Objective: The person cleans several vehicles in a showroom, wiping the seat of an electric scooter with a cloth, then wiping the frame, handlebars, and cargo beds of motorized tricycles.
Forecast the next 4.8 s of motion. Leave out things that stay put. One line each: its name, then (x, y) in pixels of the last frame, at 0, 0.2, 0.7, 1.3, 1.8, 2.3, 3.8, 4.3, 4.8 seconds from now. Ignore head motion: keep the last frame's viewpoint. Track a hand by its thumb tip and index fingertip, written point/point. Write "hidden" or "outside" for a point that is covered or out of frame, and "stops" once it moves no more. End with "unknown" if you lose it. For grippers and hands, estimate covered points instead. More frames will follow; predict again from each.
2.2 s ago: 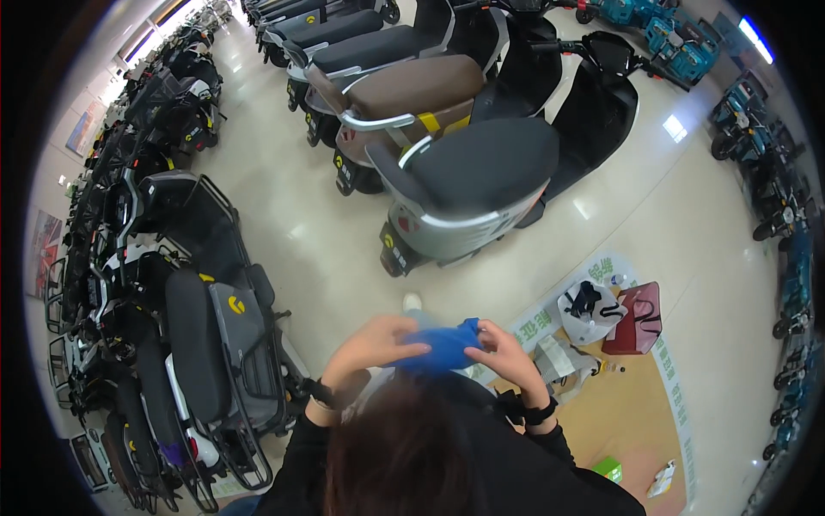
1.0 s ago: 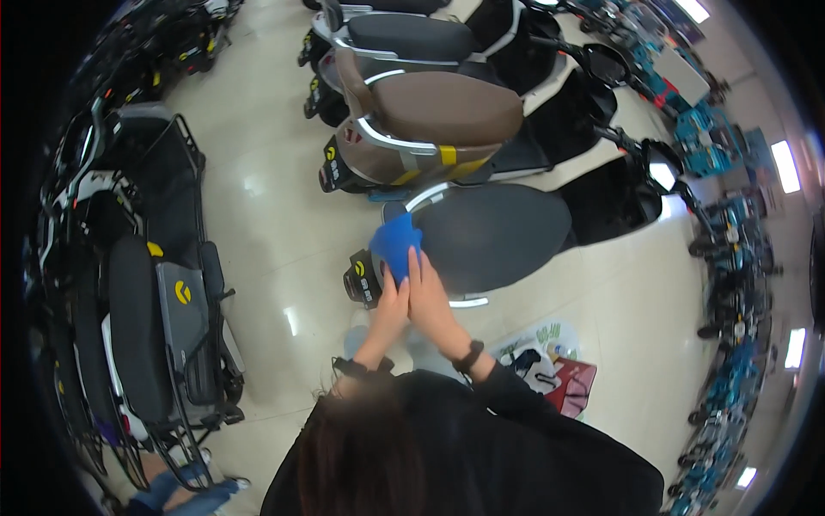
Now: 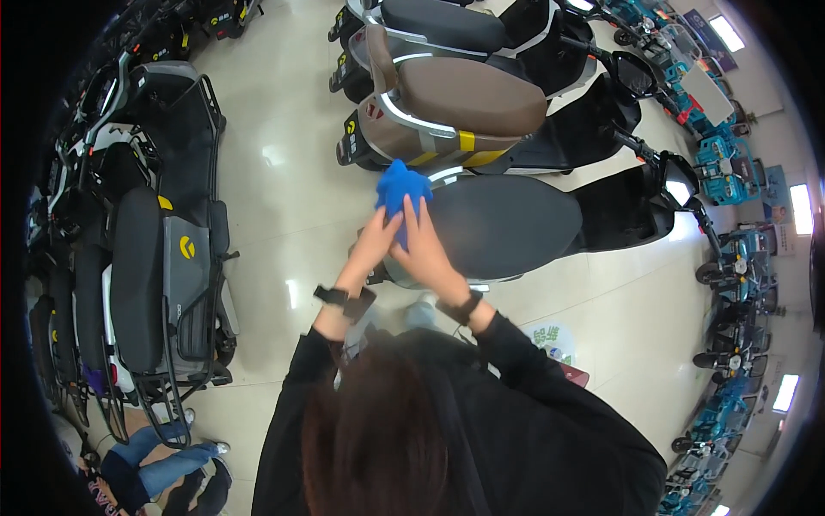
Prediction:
blue cleaning cloth: (402, 193) (415, 225) (395, 189) (411, 255) (406, 195) (419, 247) (494, 312) (507, 306) (530, 223)
left hand: (397, 215)/(396, 207) (408, 276)/(410, 274) (384, 187)/(382, 191) (386, 279)/(382, 279) (380, 208)/(377, 213) (384, 237)/(387, 246) (463, 323)/(455, 311) (479, 304)/(474, 292) (501, 250)/(502, 227)
right hand: (393, 246)/(409, 197) (416, 283)/(415, 242) (397, 188)/(404, 164) (441, 258)/(441, 248) (431, 192)/(435, 201) (452, 226)/(453, 236) (511, 317)/(513, 310) (531, 306)/(532, 301) (552, 256)/(554, 243)

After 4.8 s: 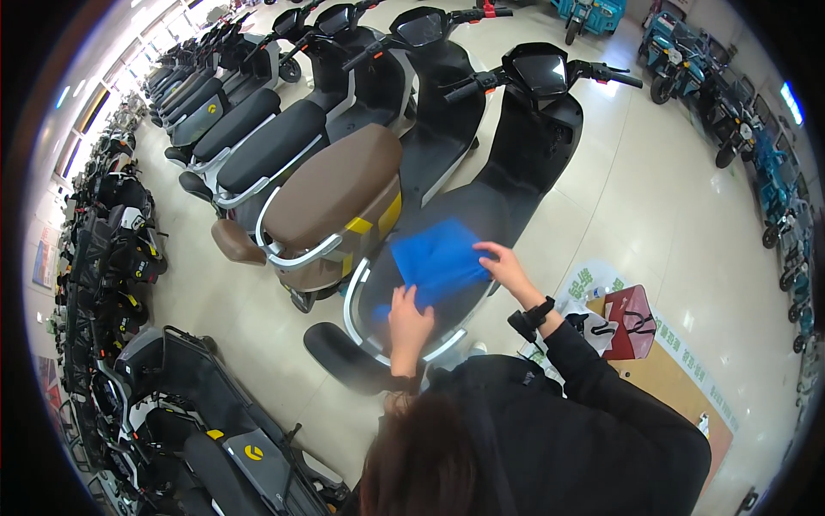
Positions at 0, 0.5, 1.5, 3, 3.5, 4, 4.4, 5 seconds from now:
blue cleaning cloth: (436, 261) (429, 271) (444, 269) (410, 312) (473, 243) (476, 249) (421, 314) (420, 306)
left hand: (429, 308)/(414, 288) (440, 317)/(424, 308) (455, 277)/(429, 269) (418, 318)/(399, 318) (489, 257)/(472, 246) (464, 271)/(457, 255) (417, 352)/(395, 341) (427, 327)/(407, 318)
right hand: (481, 264)/(475, 249) (440, 305)/(430, 284) (471, 263)/(454, 254) (413, 289)/(397, 299) (486, 222)/(465, 221) (493, 232)/(472, 228) (414, 299)/(394, 303) (424, 282)/(405, 287)

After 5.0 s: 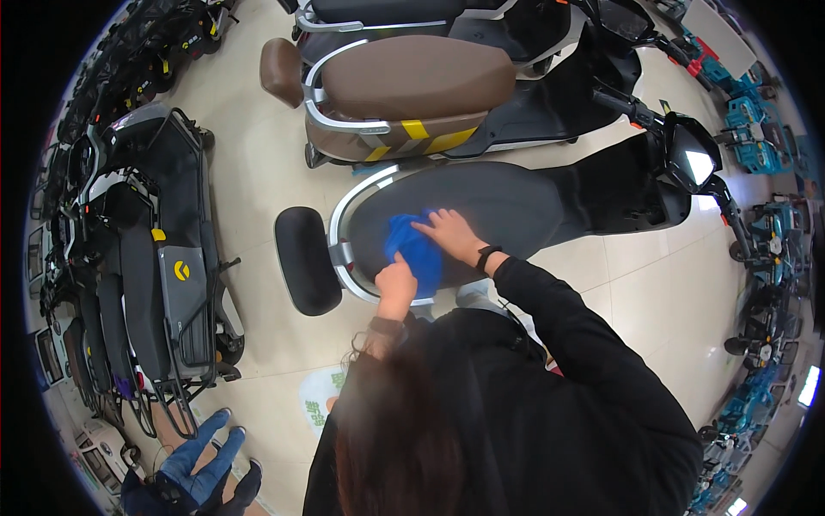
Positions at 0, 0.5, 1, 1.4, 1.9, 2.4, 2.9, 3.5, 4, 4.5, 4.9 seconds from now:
blue cleaning cloth: (414, 250) (505, 225) (521, 239) (428, 259) (394, 266) (502, 236) (522, 243) (398, 264) (413, 257) (528, 225) (537, 199)
left hand: (405, 273)/(393, 251) (489, 257)/(492, 236) (496, 260)/(506, 240) (398, 274)/(392, 250) (381, 290)/(365, 268) (483, 248)/(484, 226) (495, 260)/(503, 239) (376, 292)/(367, 265) (401, 271)/(384, 247) (514, 245)/(509, 222) (509, 186)/(528, 164)
right hand: (434, 233)/(414, 224) (529, 221)/(515, 208) (546, 244)/(534, 228) (442, 236)/(426, 224) (402, 247)/(384, 239) (529, 233)/(518, 216) (546, 251)/(538, 232) (407, 252)/(393, 237) (433, 243)/(418, 231) (553, 237)/(544, 217) (570, 190)/(565, 167)

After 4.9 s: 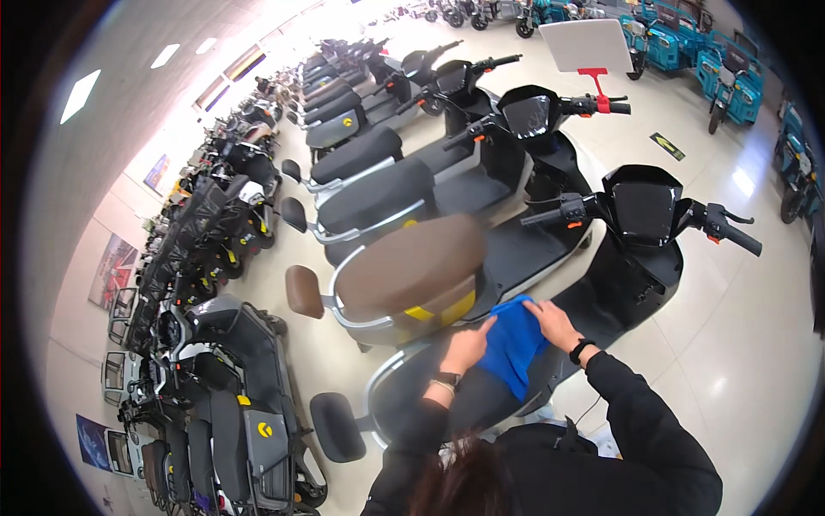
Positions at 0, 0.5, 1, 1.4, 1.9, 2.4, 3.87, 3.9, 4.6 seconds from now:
blue cleaning cloth: (512, 342) (461, 349) (467, 369) (470, 370) (474, 386) (466, 369) (529, 342) (526, 342) (435, 383)
left hand: (483, 341)/(493, 316) (430, 380)/(437, 364) (449, 421)/(447, 414) (447, 424)/(447, 418) (448, 422)/(450, 419) (470, 373)/(459, 354) (513, 367)/(514, 365) (510, 370)/(511, 367) (421, 420)/(421, 419)
right hand: (544, 319)/(529, 302) (501, 353)/(489, 335) (485, 390)/(489, 374) (480, 391)/(477, 374) (514, 401)/(511, 395) (470, 367)/(466, 347) (538, 326)/(540, 313) (532, 330)/(537, 315) (442, 372)/(437, 354)

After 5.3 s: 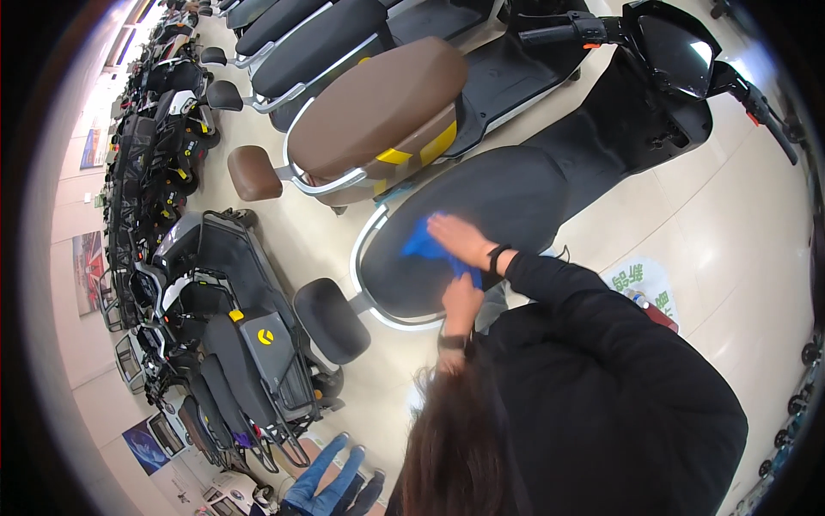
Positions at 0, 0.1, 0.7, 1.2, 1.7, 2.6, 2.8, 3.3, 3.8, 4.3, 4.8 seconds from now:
blue cleaning cloth: (441, 250) (478, 222) (566, 259) (469, 263) (425, 328) (521, 224) (558, 240) (488, 191) (425, 278) (412, 279) (375, 274)
left hand: (474, 285)/(469, 283) (494, 268)/(489, 262) (553, 275)/(552, 272) (449, 277)/(449, 275) (412, 338)/(411, 336) (513, 241)/(511, 252) (542, 243)/(540, 249) (467, 227)/(463, 214) (426, 323)/(420, 319) (413, 306)/(407, 309) (378, 285)/(371, 280)
right hand: (449, 239)/(434, 225) (480, 213)/(466, 197) (581, 252)/(574, 233) (492, 241)/(485, 233) (433, 318)/(426, 317) (544, 235)/(524, 228) (578, 227)/(566, 220) (517, 185)/(510, 170) (436, 280)/(434, 257) (421, 300)/(406, 286) (372, 268)/(360, 259)

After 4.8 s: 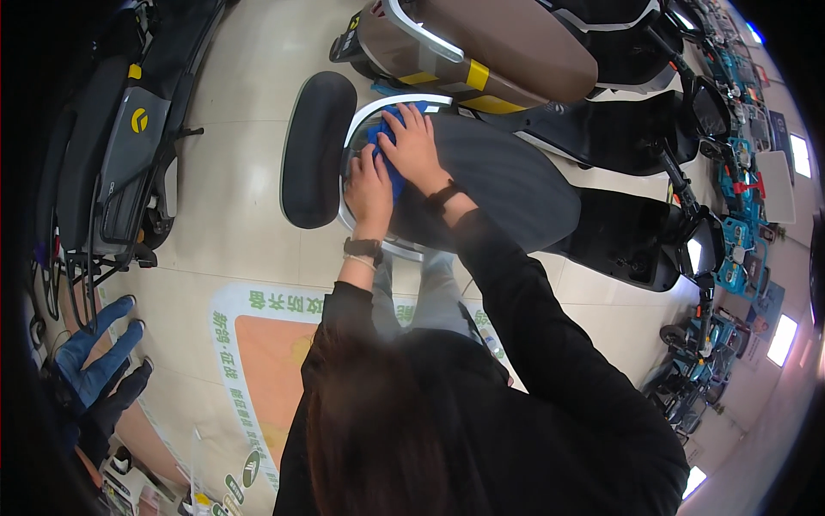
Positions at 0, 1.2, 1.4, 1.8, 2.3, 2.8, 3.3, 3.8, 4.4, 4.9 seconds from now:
blue cleaning cloth: (385, 144) (500, 158) (532, 169) (572, 231) (570, 250) (482, 202) (398, 159) (534, 183) (559, 207) (458, 148)
left hand: (379, 158)/(373, 146) (499, 220)/(502, 184) (522, 226)/(529, 194) (542, 263)/(558, 246) (543, 259)/(559, 253) (430, 227)/(443, 211) (387, 195)/(387, 178) (518, 219)/(525, 208) (550, 199)/(556, 195) (418, 165)/(427, 143)
right hand: (388, 136)/(386, 115) (512, 182)/(508, 153) (536, 194)/(538, 167) (557, 248)/(567, 230) (566, 262)/(580, 245) (464, 215)/(475, 180) (405, 187)/(393, 166) (535, 212)/(538, 194) (565, 209)/(575, 203) (455, 149)/(468, 122)

